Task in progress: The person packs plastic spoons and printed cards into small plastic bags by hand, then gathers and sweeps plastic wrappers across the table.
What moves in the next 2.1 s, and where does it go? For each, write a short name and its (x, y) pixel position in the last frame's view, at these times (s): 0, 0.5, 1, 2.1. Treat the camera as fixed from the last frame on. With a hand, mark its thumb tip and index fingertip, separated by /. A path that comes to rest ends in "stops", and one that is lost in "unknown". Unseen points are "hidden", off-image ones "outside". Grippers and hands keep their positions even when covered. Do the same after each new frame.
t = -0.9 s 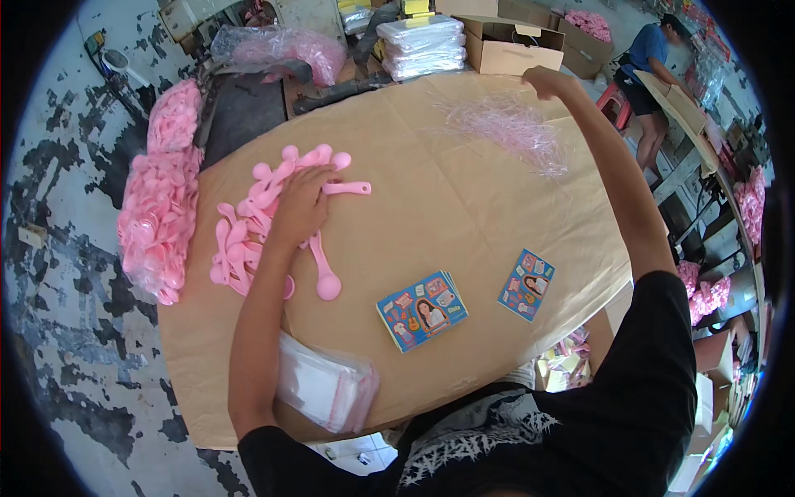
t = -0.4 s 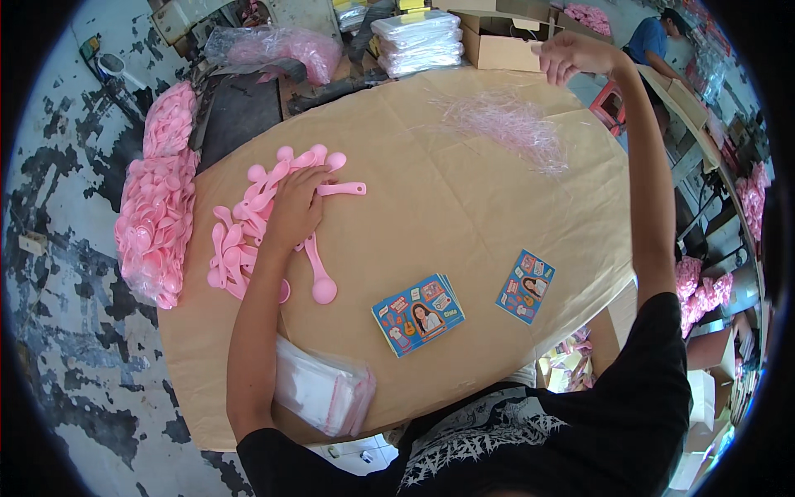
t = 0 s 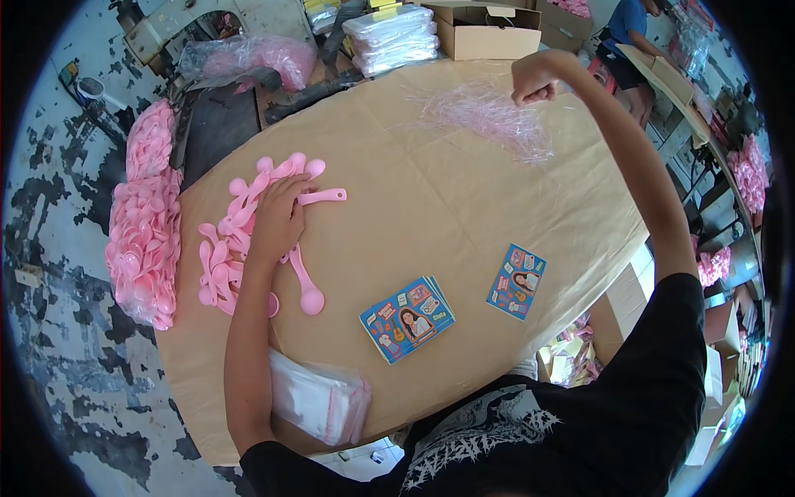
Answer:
clear plastic bag: (318, 398) (318, 398) (318, 398) (327, 348)
left hand: (295, 205)/(310, 187) (259, 185)/(274, 160) (29, 253)/(25, 194) (313, 364)/(306, 332)
right hand: (520, 105)/(537, 101) (470, 214)/(466, 211) (305, 389)/(308, 352) (371, 361)/(369, 350)

